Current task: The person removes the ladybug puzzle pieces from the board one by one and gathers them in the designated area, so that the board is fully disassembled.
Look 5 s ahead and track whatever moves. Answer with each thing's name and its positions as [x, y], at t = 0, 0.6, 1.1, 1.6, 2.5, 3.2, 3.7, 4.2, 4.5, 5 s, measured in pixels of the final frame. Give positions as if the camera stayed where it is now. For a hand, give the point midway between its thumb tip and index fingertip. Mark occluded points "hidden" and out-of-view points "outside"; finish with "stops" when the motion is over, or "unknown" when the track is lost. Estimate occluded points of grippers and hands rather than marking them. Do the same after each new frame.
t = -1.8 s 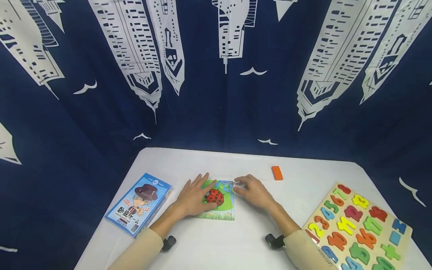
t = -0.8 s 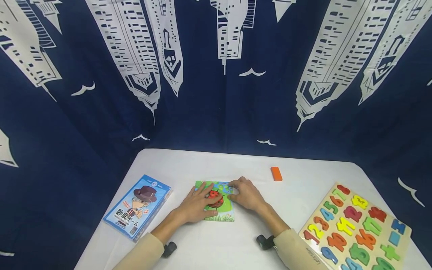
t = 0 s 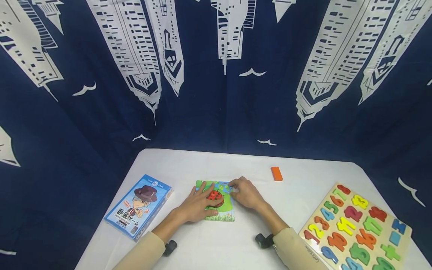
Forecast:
blue and green corner puzzle piece: [227, 187] [226, 188] [227, 187] [226, 187] [236, 186] [265, 188] stops
right hand: [235, 190] [235, 189] [235, 186] [233, 186] [243, 182] [272, 185] stops

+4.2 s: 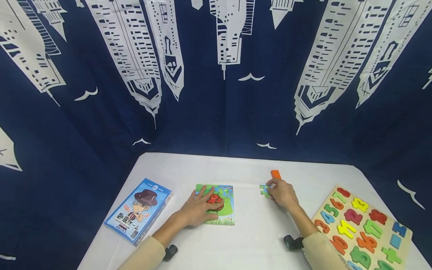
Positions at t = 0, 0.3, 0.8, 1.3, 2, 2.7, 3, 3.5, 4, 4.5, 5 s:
right hand: [272, 187] [272, 188] [272, 187] [272, 187] [243, 190] [226, 192] [225, 191] [223, 190] stops

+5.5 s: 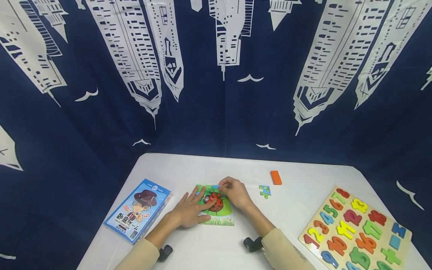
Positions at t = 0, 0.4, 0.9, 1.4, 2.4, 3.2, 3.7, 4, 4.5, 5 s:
blue, green and red edge puzzle piece: [216, 191] [228, 190] [245, 188] [248, 189] stops
right hand: [224, 187] [236, 185] [253, 184] [256, 186] [257, 186] [257, 187] [249, 187] [227, 193] [215, 195] [213, 195]

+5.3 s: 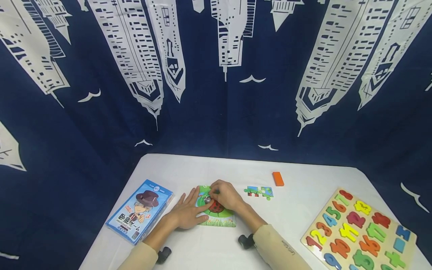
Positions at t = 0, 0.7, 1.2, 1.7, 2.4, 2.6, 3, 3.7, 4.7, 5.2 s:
green corner puzzle piece with ladybug eyes: [205, 192] [205, 193] [205, 191] [221, 187] [238, 188] stops
right hand: [214, 195] [212, 189] [213, 186] [227, 183] [243, 183] [244, 184] [244, 185] [244, 186] [244, 186] [237, 198]

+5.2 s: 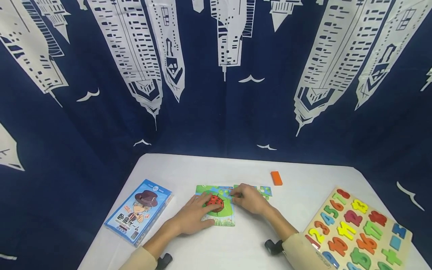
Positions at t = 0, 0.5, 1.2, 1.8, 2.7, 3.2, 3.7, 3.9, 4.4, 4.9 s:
green and red edge puzzle piece: [226, 205] [226, 205] [224, 204] [225, 204] [240, 203] [261, 205] [268, 205] stops
left hand: [222, 213] [227, 222] unknown
right hand: [236, 198] [233, 204] [233, 203] [234, 202] [249, 199] [269, 200] [277, 201] stops

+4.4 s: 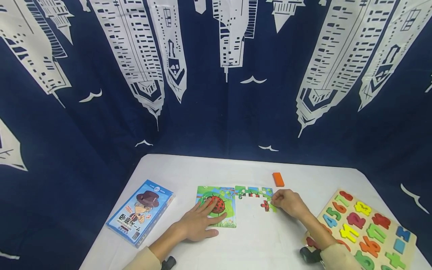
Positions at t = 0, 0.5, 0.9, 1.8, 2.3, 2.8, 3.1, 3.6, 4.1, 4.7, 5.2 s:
red black-spotted puzzle piece: [216, 205] [216, 205] [216, 205] [216, 205] [216, 205] [214, 204] [214, 205] [215, 204] [214, 204] [215, 204] [234, 203]
right hand: [277, 202] [277, 202] [277, 202] [237, 200] [223, 199] [220, 201] [220, 201] [221, 200] [220, 198] [221, 197] [239, 195]

